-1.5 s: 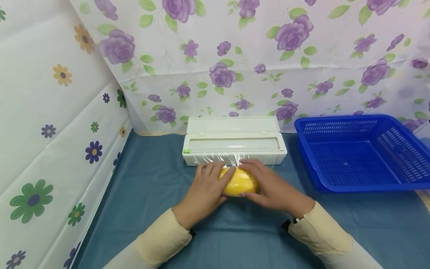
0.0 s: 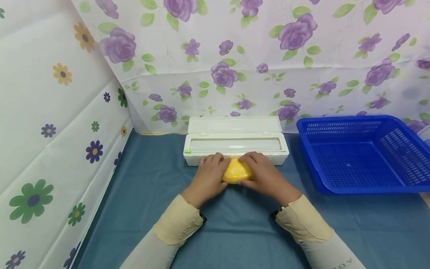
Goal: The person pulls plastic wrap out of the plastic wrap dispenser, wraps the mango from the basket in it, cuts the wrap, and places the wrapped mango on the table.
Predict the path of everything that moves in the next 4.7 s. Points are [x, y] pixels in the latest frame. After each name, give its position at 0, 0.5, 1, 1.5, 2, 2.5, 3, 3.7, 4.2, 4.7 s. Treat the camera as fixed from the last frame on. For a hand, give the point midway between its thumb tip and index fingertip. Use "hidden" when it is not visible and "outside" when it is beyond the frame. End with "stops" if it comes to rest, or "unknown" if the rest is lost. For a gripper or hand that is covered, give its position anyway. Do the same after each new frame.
left hand: [227, 170] [226, 171] [226, 171] [223, 163] [204, 150] [196, 148] [196, 149] [196, 150] stops
right hand: [235, 171] [233, 171] [234, 172] [234, 170] [227, 161] [214, 157] [200, 157] [189, 154] stops

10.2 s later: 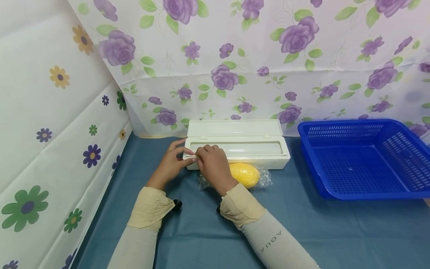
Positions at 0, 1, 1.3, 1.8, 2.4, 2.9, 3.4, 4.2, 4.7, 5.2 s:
right hand: [194, 156] [196, 154] [198, 154] [198, 154] [199, 154] [201, 154] [203, 154] [205, 155] stops

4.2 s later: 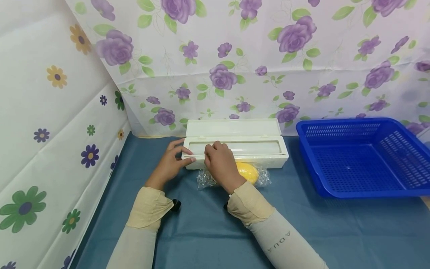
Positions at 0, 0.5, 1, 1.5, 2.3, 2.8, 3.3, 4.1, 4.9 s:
right hand: [204, 155] [206, 155] [207, 154] [210, 155] [214, 155] [216, 155] [218, 154] [221, 154] [225, 154]

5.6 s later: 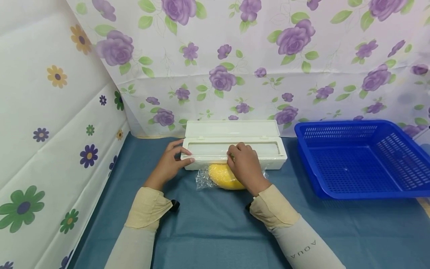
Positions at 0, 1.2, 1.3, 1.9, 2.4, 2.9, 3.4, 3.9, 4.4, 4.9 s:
green cutter slider: hidden hidden hidden hidden [245, 154] [248, 154] [251, 154] [253, 155] [256, 155] [258, 155]
right hand: [226, 155] [231, 155] [231, 155] [236, 155] [238, 155] [241, 155] [243, 155] [246, 155] [249, 155] [250, 155]

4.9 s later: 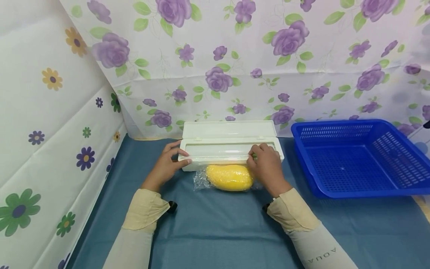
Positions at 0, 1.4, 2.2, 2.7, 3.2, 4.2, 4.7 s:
green cutter slider: [255, 155] [260, 155] [263, 155] hidden hidden hidden hidden
right hand: [247, 156] [254, 155] [257, 155] [260, 154] stops

